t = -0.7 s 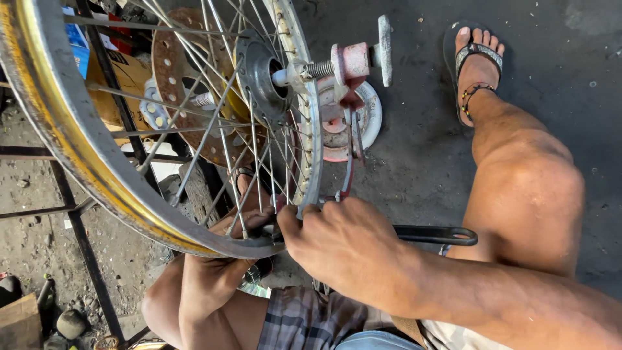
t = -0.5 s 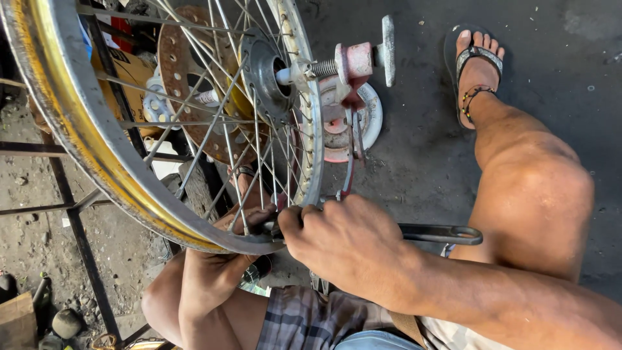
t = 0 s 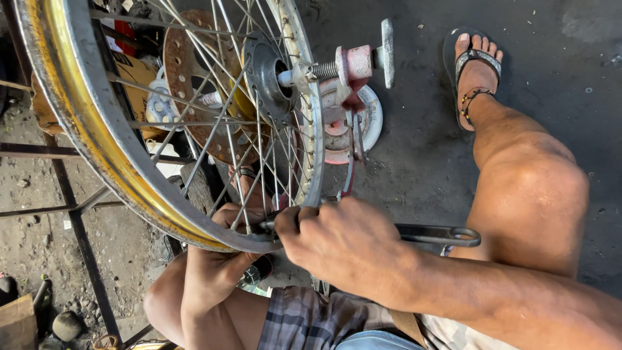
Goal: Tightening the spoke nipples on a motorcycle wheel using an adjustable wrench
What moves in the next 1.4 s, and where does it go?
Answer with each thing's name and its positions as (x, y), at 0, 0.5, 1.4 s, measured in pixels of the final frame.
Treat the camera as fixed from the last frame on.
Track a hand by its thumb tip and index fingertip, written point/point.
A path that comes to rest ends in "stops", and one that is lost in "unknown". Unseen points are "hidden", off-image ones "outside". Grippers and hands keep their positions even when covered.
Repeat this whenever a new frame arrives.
black adjustable wrench: (405, 233) (406, 228) (401, 252)
right hand: (303, 237)/(288, 216) (304, 231)/(294, 220) (292, 236)/(288, 230)

